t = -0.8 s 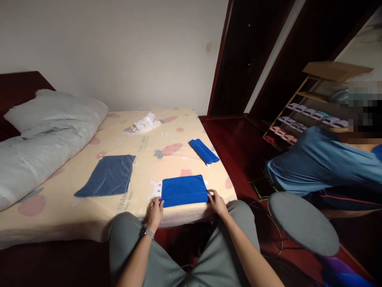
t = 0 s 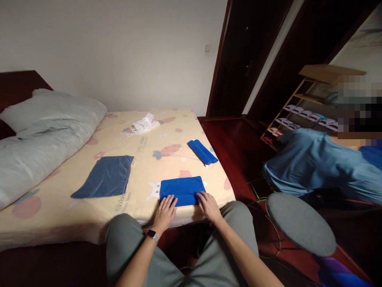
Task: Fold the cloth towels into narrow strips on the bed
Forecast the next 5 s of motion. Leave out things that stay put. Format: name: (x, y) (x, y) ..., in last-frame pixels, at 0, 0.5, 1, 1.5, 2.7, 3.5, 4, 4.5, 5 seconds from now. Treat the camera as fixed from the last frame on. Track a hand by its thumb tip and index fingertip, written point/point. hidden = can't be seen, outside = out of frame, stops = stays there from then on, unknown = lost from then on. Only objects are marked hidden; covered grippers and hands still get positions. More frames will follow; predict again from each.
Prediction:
left hand: (173, 207)/(176, 197) (176, 212)/(178, 199) (163, 208)/(169, 200) (161, 198)/(161, 195) (161, 199)/(159, 195) (165, 204)/(167, 197) (165, 191)/(163, 191) (166, 186)/(165, 191) (164, 188)/(162, 188)
right hand: (203, 199)/(199, 192) (194, 209)/(190, 196) (208, 203)/(201, 193) (208, 194)/(206, 190) (207, 194)/(207, 191) (209, 201)/(204, 193) (206, 191)/(207, 188) (203, 186)/(205, 187) (205, 187)/(207, 189)

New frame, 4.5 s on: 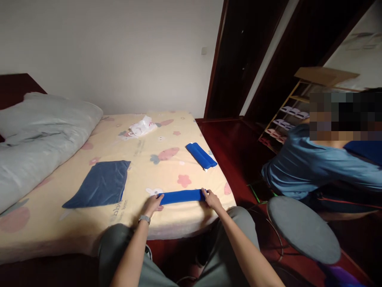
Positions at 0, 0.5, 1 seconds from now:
bright blue cloth towel: (182, 196) (184, 197) (195, 216)
left hand: (164, 194)/(163, 198) (162, 195)/(160, 195) (168, 211)/(167, 210)
right hand: (203, 192)/(204, 193) (204, 193)/(206, 195) (219, 210)/(220, 210)

